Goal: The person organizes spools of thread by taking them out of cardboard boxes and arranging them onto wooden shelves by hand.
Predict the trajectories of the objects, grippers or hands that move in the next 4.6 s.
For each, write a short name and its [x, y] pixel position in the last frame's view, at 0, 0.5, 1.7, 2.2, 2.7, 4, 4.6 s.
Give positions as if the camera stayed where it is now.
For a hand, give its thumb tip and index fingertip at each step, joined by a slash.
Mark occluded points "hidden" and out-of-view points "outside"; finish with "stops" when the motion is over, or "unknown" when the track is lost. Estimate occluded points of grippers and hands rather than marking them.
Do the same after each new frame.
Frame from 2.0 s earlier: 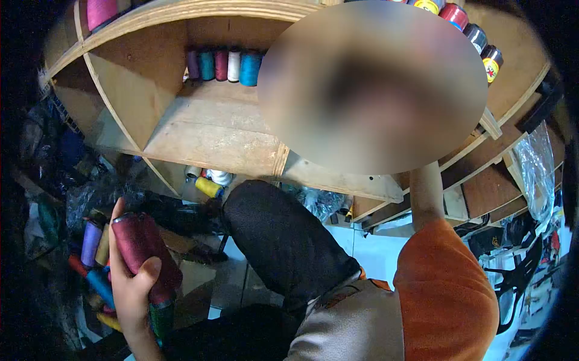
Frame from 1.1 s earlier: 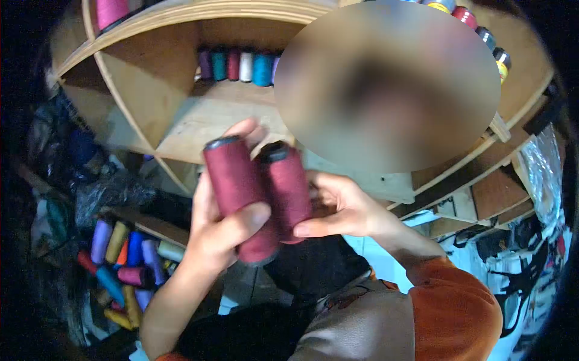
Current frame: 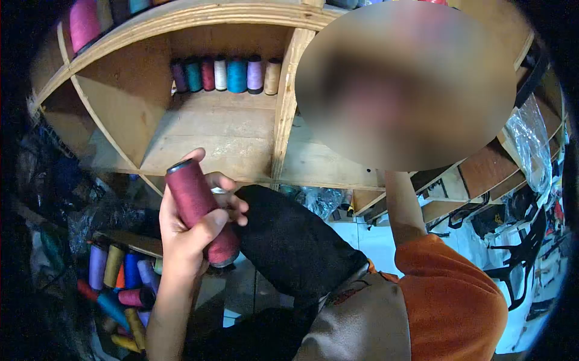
large maroon thread spool: [203, 214] [296, 219] hidden [381, 109] stops
lavender thread spool: hidden hidden hidden [134, 262] [362, 108] hidden [348, 101]
tan thread spool: [114, 265] [114, 265] [114, 265] [114, 265] [114, 265] [117, 260] [175, 242]
left hand: [226, 214]/[202, 153] [295, 265]/[221, 151] [99, 277]/[83, 271] [141, 269]/[100, 216] [110, 272]/[97, 256] [115, 281]/[103, 267] [172, 274]/[149, 235]
right hand: [382, 116]/[387, 116] [327, 215]/[303, 179] [346, 202]/[301, 151] [192, 245]/[157, 200] [357, 120]/[354, 110] [345, 109]/[360, 105] [303, 167]/[298, 146]

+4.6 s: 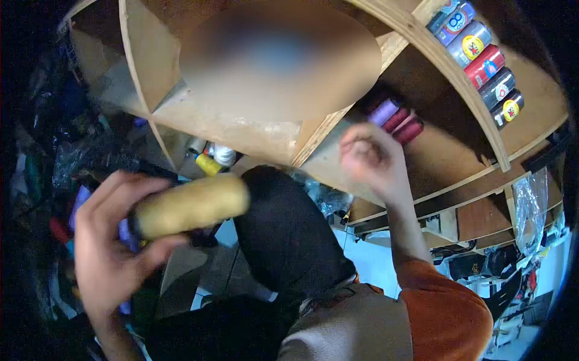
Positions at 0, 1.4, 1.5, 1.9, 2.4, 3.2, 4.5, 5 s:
tan thread spool: [190, 206] hidden hidden hidden hidden hidden hidden [372, 105]
lavender thread spool: [80, 204] hidden hidden [87, 163] [84, 155] hidden [100, 158] [302, 197]
yellow thread spool: [208, 164] [208, 164] [208, 164] [208, 164] [197, 164] [239, 171] [355, 101] [360, 97]
left hand: [172, 242]/[157, 189] [83, 195]/[79, 187] [82, 192]/[79, 186] [92, 179]/[77, 164] [90, 169]/[74, 148] [89, 176]/[72, 161] [101, 159]/[90, 134] [283, 236]/[285, 171]
right hand: [343, 163]/[344, 141] [365, 112]/[371, 119] [359, 137]/[359, 143] [199, 170]/[200, 165] [200, 165]/[201, 158] [241, 191]/[239, 149] [354, 93]/[370, 72] [370, 197]/[338, 150]

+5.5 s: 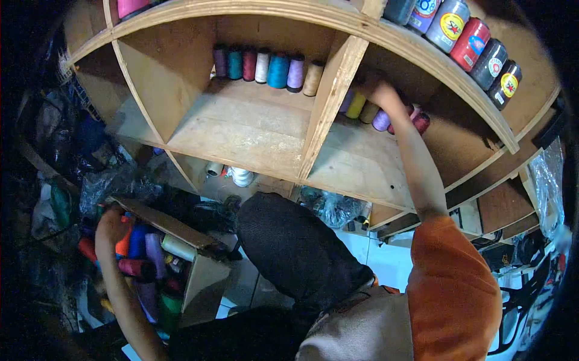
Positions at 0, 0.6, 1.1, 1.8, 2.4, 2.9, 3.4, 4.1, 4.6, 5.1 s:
orange thread spool: [124, 237] [124, 231] [270, 195] [417, 141] [414, 146] stops
slim lavender thread spool: [156, 254] [156, 254] [156, 254] [159, 258] [161, 262] [232, 210] [416, 136] [409, 131] stops
pale green thread spool: [178, 247] [178, 247] [178, 247] [178, 247] [178, 247] [178, 247] [178, 247] [170, 242] [201, 184] [329, 181]
left hand: [133, 223]/[123, 207] [126, 234]/[118, 217] [257, 223]/[256, 152] [171, 233]/[166, 225] [156, 238]/[147, 227] [196, 248]/[174, 175] [170, 253]/[166, 236] [153, 245]/[150, 223] [174, 223]/[156, 167] [241, 217]/[205, 158]
right hand: [352, 86]/[354, 75] [362, 75]/[369, 72] [281, 219]/[273, 166] [419, 133]/[426, 124] [380, 204]/[361, 171] [258, 240]/[250, 187] [412, 142]/[421, 126] [406, 126]/[422, 118] [346, 167]/[338, 124] [334, 213]/[327, 155]

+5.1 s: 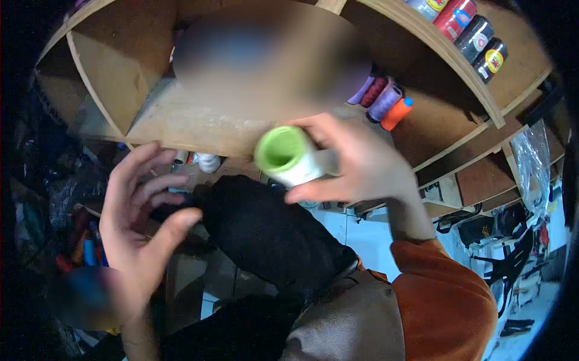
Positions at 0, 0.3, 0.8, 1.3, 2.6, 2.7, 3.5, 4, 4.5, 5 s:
pale green thread spool: [294, 158] [371, 99] [361, 99] [362, 95] [356, 105] stops
pink thread spool: [115, 275] [115, 275] [115, 275] [96, 261] [345, 86] [345, 88] [347, 98] stops
large lavender thread spool: [127, 303] [127, 303] [127, 303] [127, 303] hidden hidden hidden [65, 234] [346, 97] [332, 87]
left hand: [192, 212]/[147, 146] [113, 238]/[102, 215] [108, 287]/[106, 269] [92, 279]/[80, 254] [125, 262]/[114, 240] [132, 276]/[124, 258] [133, 293]/[128, 282] [71, 274]/[58, 247] [134, 288]/[124, 272] [153, 322]/[133, 286]
right hand: [303, 195]/[289, 128] [379, 118]/[370, 99] [371, 100]/[367, 85] [379, 96]/[372, 81] [346, 87]/[356, 80] [346, 86]/[357, 74] [357, 73]/[368, 59] [228, 203]/[199, 133] [352, 94]/[352, 67] [340, 78]/[348, 57]

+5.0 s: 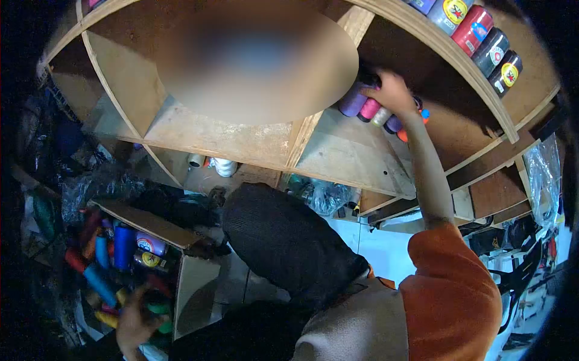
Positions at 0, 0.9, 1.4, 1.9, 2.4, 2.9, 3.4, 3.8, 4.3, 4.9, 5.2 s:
green thread spool: [160, 316] [342, 102] hidden hidden hidden hidden hidden hidden hidden [348, 90] hidden
golden brown thread spool: hidden hidden hidden [120, 270] [357, 162] hidden hidden hidden hidden hidden [329, 95]
royal blue thread spool: [123, 246] [123, 246] [123, 246] [123, 246] [123, 246] [123, 246] [124, 230] [251, 219] [231, 183] [341, 167] [356, 106]
turquoise thread spool: [100, 283] [100, 283] [100, 283] [100, 283] [100, 283] [100, 283] [100, 283] [100, 283] [96, 272] [204, 218] [255, 223]
left hand: [166, 322]/[147, 286] [154, 280]/[145, 261] [138, 306]/[125, 295] [132, 285]/[64, 232] [162, 259]/[134, 211] [130, 264]/[111, 254] [131, 256]/[106, 235] [235, 270]/[188, 207] [106, 277]/[88, 280] [230, 263]/[196, 184] [276, 257]/[248, 196]
right hand: [364, 90]/[371, 69] [362, 87]/[366, 69] [343, 81]/[353, 64] [317, 160]/[303, 124] [380, 155]/[358, 113] [331, 89]/[328, 68] [341, 95]/[343, 87] [262, 251]/[226, 171] [232, 166]/[214, 169] [352, 208]/[315, 154] [342, 120]/[357, 103]

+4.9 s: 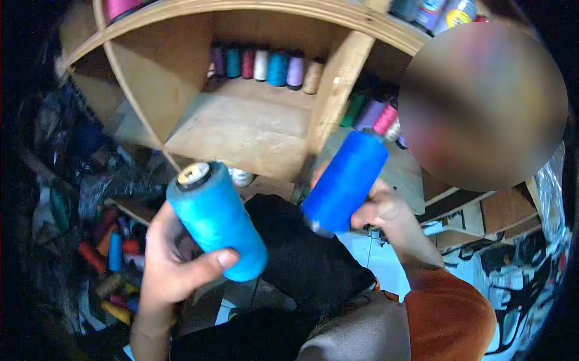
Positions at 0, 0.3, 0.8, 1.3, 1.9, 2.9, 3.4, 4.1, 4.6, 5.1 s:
royal blue thread spool: [346, 182] [367, 122] [355, 120] stops
turquoise thread spool: [218, 221] [263, 228] [322, 189] [325, 177] [356, 170] [337, 156] stops
beige thread spool: [109, 284] [109, 284] [109, 284] [109, 284] [109, 284] [107, 286] [106, 286] [102, 249] [105, 238] [99, 230]
dark blue thread spool: [139, 308] [139, 308] [139, 308] [139, 308] [139, 308] [139, 308] [139, 308] [139, 308] [139, 308] [124, 319]
left hand: [237, 261]/[213, 192] [280, 260]/[259, 205] [336, 220]/[314, 166] [337, 202]/[305, 151] [338, 194]/[324, 160] [119, 279]/[108, 270] [108, 291]/[99, 283] [129, 302]/[110, 292] [140, 304]/[118, 306] [131, 314]/[105, 314]
right hand: [353, 220]/[322, 169] [353, 136]/[368, 119] [346, 136]/[363, 123] [332, 221]/[333, 178] [351, 202]/[350, 166] [354, 223]/[329, 208] [209, 278]/[166, 254] [140, 258]/[118, 217] [127, 217]/[128, 209] [128, 199]/[126, 202]

